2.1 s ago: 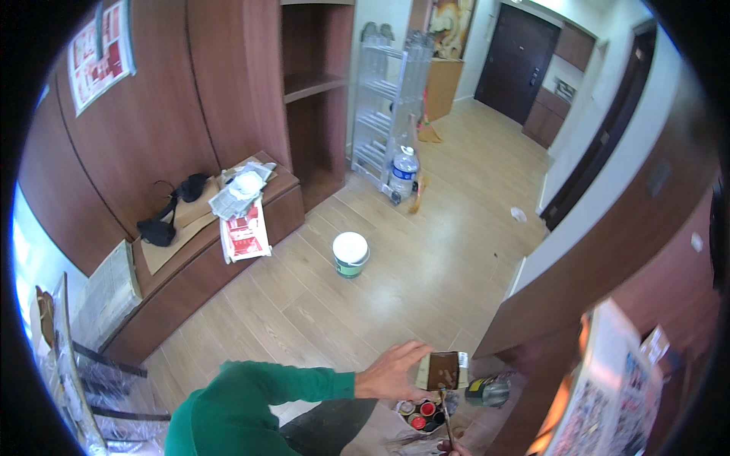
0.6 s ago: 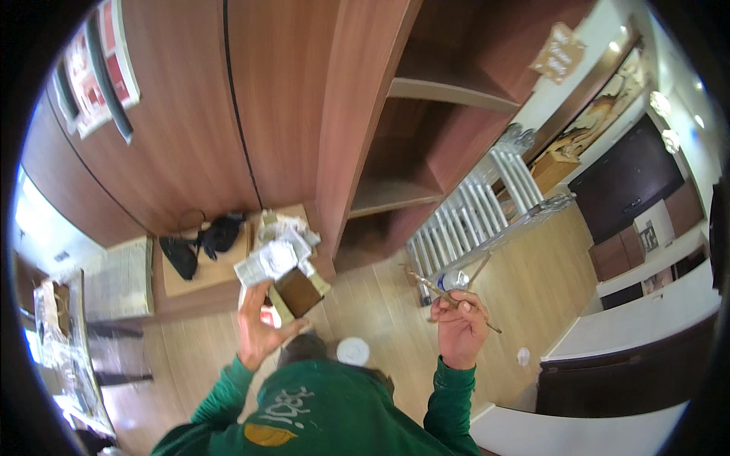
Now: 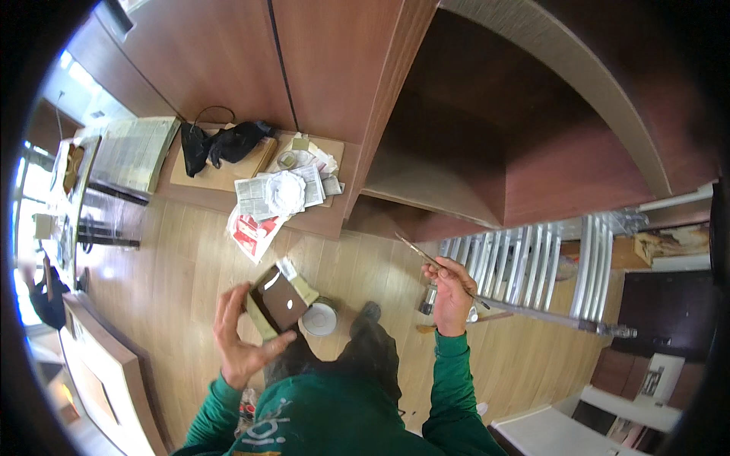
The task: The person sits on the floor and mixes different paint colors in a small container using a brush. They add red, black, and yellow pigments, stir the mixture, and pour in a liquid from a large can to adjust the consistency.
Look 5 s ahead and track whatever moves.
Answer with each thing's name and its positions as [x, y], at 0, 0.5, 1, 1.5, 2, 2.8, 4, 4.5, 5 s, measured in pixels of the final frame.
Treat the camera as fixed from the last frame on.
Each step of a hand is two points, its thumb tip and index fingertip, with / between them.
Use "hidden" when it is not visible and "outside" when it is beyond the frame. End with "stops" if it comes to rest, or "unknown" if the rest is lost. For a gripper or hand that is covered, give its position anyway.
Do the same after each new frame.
small square container of brown paint: [279, 300] [333, 307] [333, 296] stops
thin paintbrush: [441, 269] [436, 228] [430, 221] [431, 219] [432, 220] [433, 223] [430, 220] [437, 221] [430, 219]
left hand: [292, 335]/[248, 285] [344, 339]/[308, 298] [346, 325]/[306, 288] [345, 322]/[307, 284] stops
right hand: [444, 271]/[436, 259] [430, 227]/[425, 219] [427, 219]/[421, 212] [426, 217]/[420, 210] [426, 217]/[420, 210] [428, 221]/[423, 214] [423, 216]/[418, 208] [431, 218]/[425, 211] [424, 216]/[418, 208]

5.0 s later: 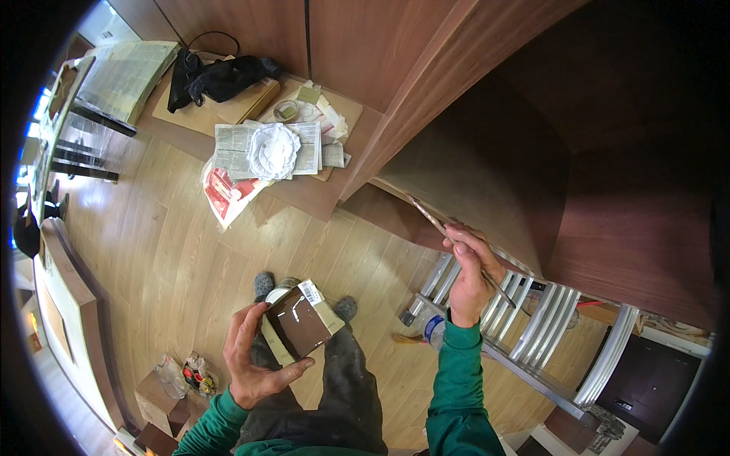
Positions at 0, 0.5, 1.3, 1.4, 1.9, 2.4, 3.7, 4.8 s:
small square container of brown paint: [299, 321] [300, 323] [268, 318] [264, 319] [306, 380] [333, 414] outside outside
thin paintbrush: [465, 252] [475, 259] [412, 346] [402, 358] [367, 398] [365, 433] outside outside
left hand: [310, 364]/[265, 302] [310, 364]/[265, 303] [269, 358]/[243, 287] [260, 359]/[239, 286] [269, 395]/[305, 350] [278, 416]/[354, 359] [382, 201]/[373, 228] [222, 228]/[217, 222]
right hand: [458, 244]/[452, 230] [472, 257]/[466, 241] [421, 344]/[406, 332] [414, 354]/[397, 340] [373, 390]/[345, 368] [372, 425]/[358, 420] outside outside

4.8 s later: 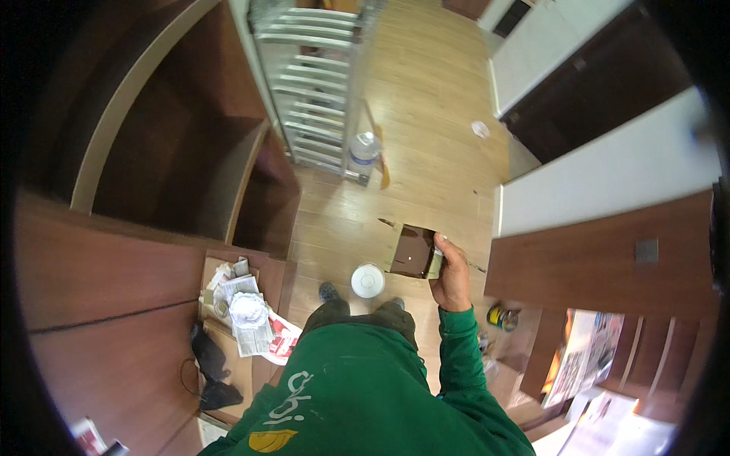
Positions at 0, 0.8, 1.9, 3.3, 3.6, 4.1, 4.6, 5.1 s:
small square container of brown paint: [414, 252] [474, 380] [496, 403] [563, 237] [571, 205] [542, 118] [515, 82] [509, 51]
thin paintbrush: [439, 247] [492, 390] [515, 415] [590, 291] [600, 277] [585, 201] [568, 139] [558, 87]
left hand: [294, 333]/[295, 338] [360, 360]/[361, 344] [481, 415]/[507, 385] [555, 253]/[564, 220] [567, 221]/[569, 189] [538, 130]/[536, 104] [518, 94]/[506, 71] [514, 61]/[503, 43]
right hand: [440, 236]/[424, 234] [489, 378]/[482, 375] [515, 399]/[506, 396] [589, 292]/[590, 282] [599, 271]/[595, 265] [585, 197]/[580, 195] [567, 131]/[562, 139] [557, 82]/[551, 86]

